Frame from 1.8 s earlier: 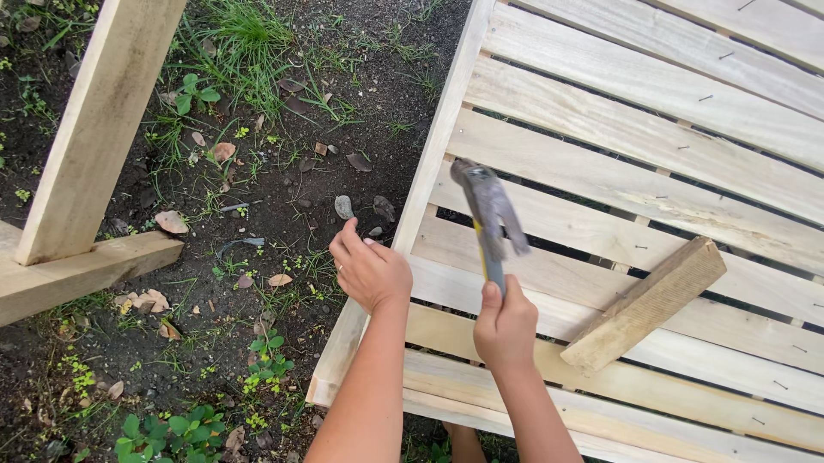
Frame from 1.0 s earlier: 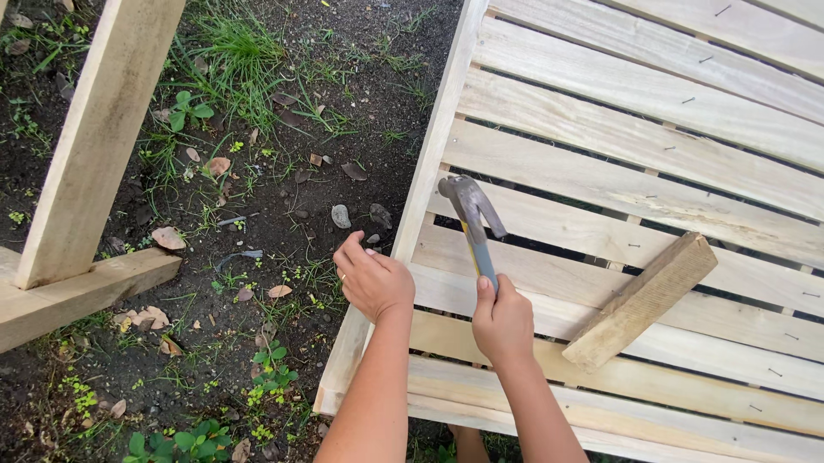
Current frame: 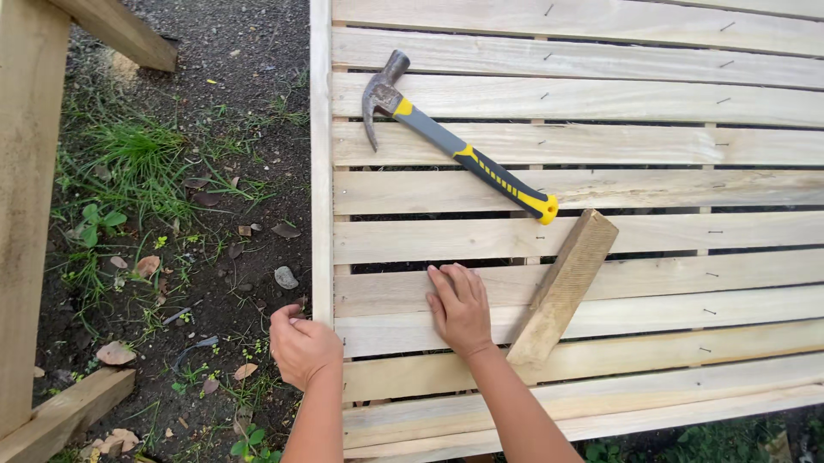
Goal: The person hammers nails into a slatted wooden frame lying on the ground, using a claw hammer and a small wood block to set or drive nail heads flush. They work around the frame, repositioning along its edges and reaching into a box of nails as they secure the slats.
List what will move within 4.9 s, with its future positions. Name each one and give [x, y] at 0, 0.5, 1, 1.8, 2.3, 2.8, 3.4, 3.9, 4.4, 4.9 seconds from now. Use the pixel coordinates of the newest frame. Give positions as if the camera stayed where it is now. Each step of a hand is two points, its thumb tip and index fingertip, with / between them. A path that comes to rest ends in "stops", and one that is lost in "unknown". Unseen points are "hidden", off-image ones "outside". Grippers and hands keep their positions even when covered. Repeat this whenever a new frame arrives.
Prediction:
small brown wood block: [564, 288] [564, 288] [564, 288] [564, 288] [564, 288] [564, 288] [561, 227] [402, 223] [467, 233] [440, 223]
left hand: [296, 317]/[297, 307] [397, 309]/[392, 282] [377, 297]/[373, 265] [391, 280]/[383, 262] [388, 265]/[377, 250] [381, 246]/[351, 245] [382, 237]/[336, 230] [385, 229]/[377, 225] [393, 242]/[374, 243] [413, 227]/[342, 221]
right hand: [428, 286]/[430, 259] [429, 280]/[422, 248] [404, 278]/[407, 237] [410, 239]/[410, 217] [398, 233]/[402, 208] [390, 227]/[376, 206] [517, 261]/[473, 251] [343, 179]/[316, 163] [422, 218]/[371, 195] [378, 217]/[338, 206]

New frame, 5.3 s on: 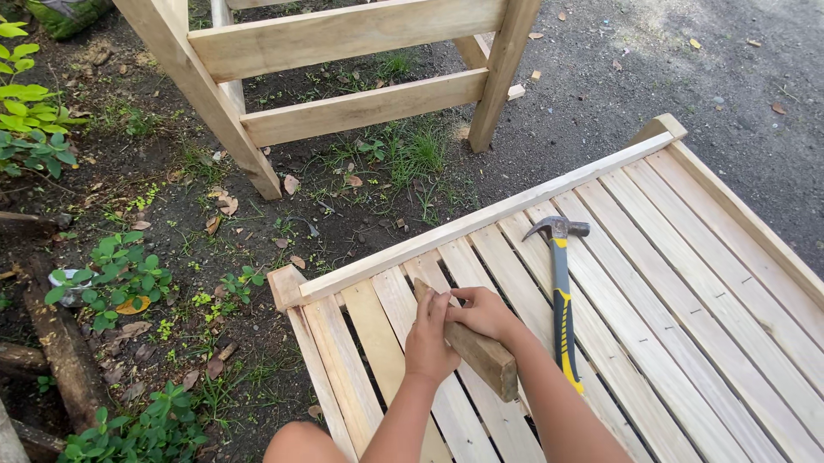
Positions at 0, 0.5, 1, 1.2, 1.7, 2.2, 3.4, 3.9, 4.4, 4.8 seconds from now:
claw hammer with yellow, grey and black handle: [561, 289] [557, 291] [502, 331] [464, 354] [456, 355] [455, 363] [470, 304] [453, 302] [456, 298] [460, 294]
small brown wood block: [469, 342] [426, 292] [423, 287] [423, 289] [423, 294] hidden [412, 289] [408, 286] [404, 282] [402, 279]
left hand: [454, 345]/[447, 294] [435, 310]/[419, 278] [432, 307]/[411, 269] [428, 311]/[413, 291] [430, 316]/[412, 309] [427, 315]/[410, 293] [426, 312]/[406, 285] [424, 310]/[405, 282] [422, 306]/[401, 279] [423, 302]/[399, 274]
right hand: [446, 316]/[450, 296] [536, 318]/[568, 316] [507, 378]/[521, 322] [471, 399]/[476, 346] [457, 399]/[463, 342] [456, 409]/[467, 362] [462, 324]/[473, 330] [446, 319]/[459, 323] [453, 318]/[463, 321] [454, 313]/[467, 316]

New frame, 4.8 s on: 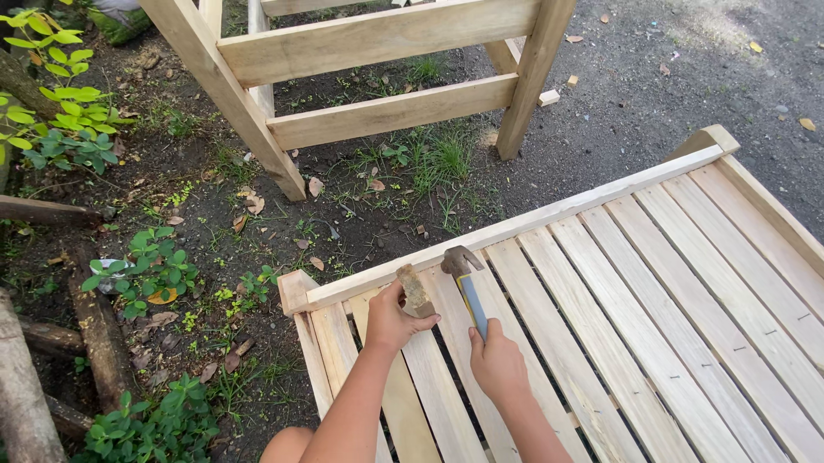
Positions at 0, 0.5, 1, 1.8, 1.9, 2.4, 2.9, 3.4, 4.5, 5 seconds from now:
claw hammer with yellow, grey and black handle: [476, 311] [480, 309] [474, 317] [477, 310] [477, 313] [477, 316] [471, 312] [525, 330] [591, 356] [591, 356]
small brown wood block: [415, 293] [415, 292] [413, 291] [412, 292] [411, 292] [411, 292] [411, 293] [437, 326] [518, 365] [518, 365]
left hand: [439, 315]/[417, 284] [440, 318]/[420, 283] [438, 319]/[416, 287] [437, 320]/[416, 285] [437, 320]/[415, 284] [437, 320]/[415, 283] [435, 320]/[414, 285] [445, 341]/[430, 297] [437, 299]/[424, 255] [425, 286]/[416, 268]
right hand: [471, 329]/[485, 333] [476, 333]/[488, 338] [471, 335]/[486, 344] [474, 334]/[487, 344] [473, 337]/[485, 345] [469, 333]/[481, 345] [466, 331]/[482, 336] [519, 350]/[532, 351] [442, 294]/[454, 257] [452, 312]/[474, 285]

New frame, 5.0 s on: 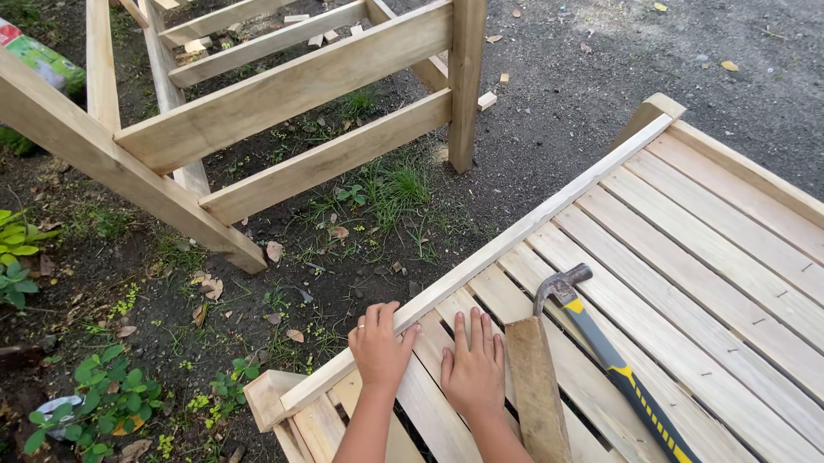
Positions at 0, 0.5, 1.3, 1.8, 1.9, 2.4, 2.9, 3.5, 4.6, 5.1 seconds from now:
left hand: [412, 329]/[396, 312] [411, 318]/[408, 314] [410, 319]/[410, 313] [382, 293]/[380, 298] [361, 282]/[366, 300] [410, 316]/[404, 311] [340, 315]/[308, 290] [436, 411]/[438, 381] [437, 410]/[427, 384] [447, 417]/[443, 388]
right hand: [448, 349]/[462, 313] [445, 352]/[460, 314] [443, 353]/[458, 314] [442, 352]/[457, 313] [441, 352]/[456, 313] [441, 351]/[457, 313] [443, 345]/[457, 307] [437, 447]/[457, 410] [426, 459]/[454, 418] outside/[468, 423]

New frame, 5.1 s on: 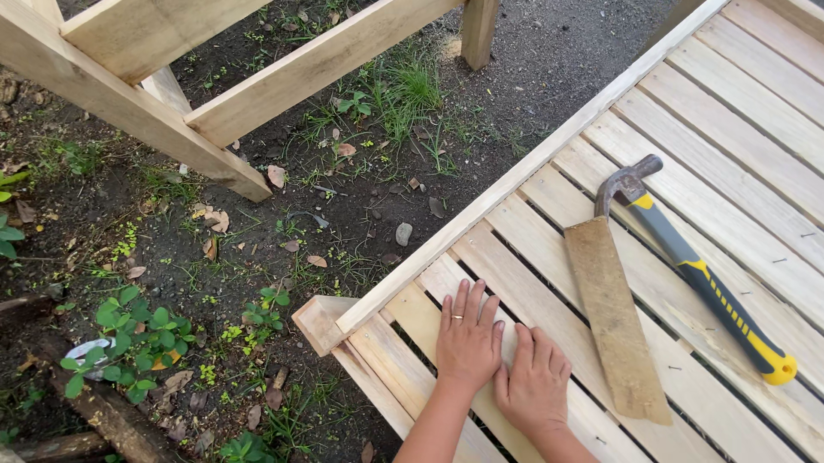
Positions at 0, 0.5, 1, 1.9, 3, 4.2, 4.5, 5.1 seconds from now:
claw hammer with yellow, grey and black handle: [686, 257] [686, 257] [686, 257] [686, 257] [686, 257] [686, 257] [686, 257] [697, 294]
left hand: [502, 323]/[494, 297] [473, 383]/[476, 356] [448, 397]/[459, 373] [431, 395]/[446, 360] [461, 361]/[480, 327] [470, 351]/[478, 322] [465, 349]/[475, 323] [463, 349]/[474, 322]
right hand: [501, 367]/[522, 328] [500, 373]/[527, 337] [488, 390]/[516, 355] [461, 371]/[505, 365] [470, 363]/[510, 360] [482, 366]/[510, 351] [611, 354]/[626, 332] [637, 265]/[668, 260]

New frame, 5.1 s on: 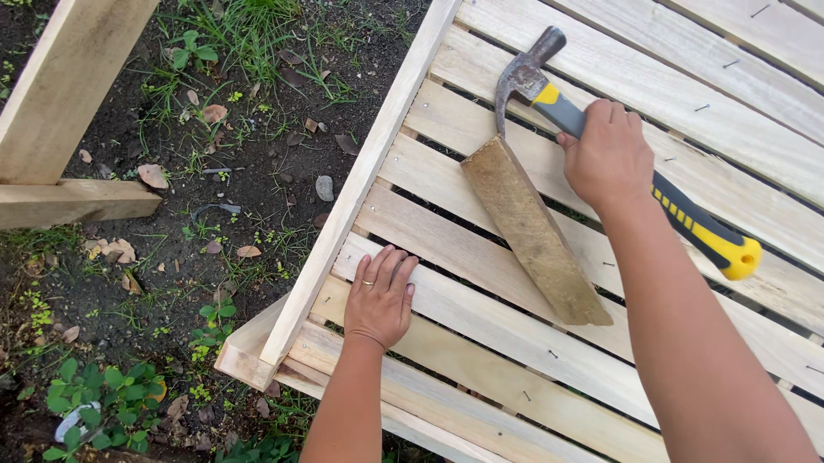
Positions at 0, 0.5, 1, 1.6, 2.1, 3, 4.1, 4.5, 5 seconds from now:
claw hammer with yellow, grey and black handle: [618, 162] [491, 298] [447, 292] [446, 300] [423, 286] [418, 300] [420, 350] [406, 331] [592, 277]
left hand: [411, 286]/[413, 256] [419, 271]/[421, 242] [428, 276]/[428, 266] [428, 268]/[427, 242] [432, 263]/[433, 243] [297, 241]/[279, 227] [312, 264]/[301, 243] [311, 265]/[301, 247] [293, 258]/[278, 250]
right hand: [559, 136]/[589, 119] [473, 293]/[479, 302] [423, 294]/[445, 288] [417, 292]/[431, 266] [415, 284]/[434, 260] [403, 291]/[423, 298] [391, 330]/[411, 337] [387, 307]/[409, 314] [554, 239]/[587, 229]

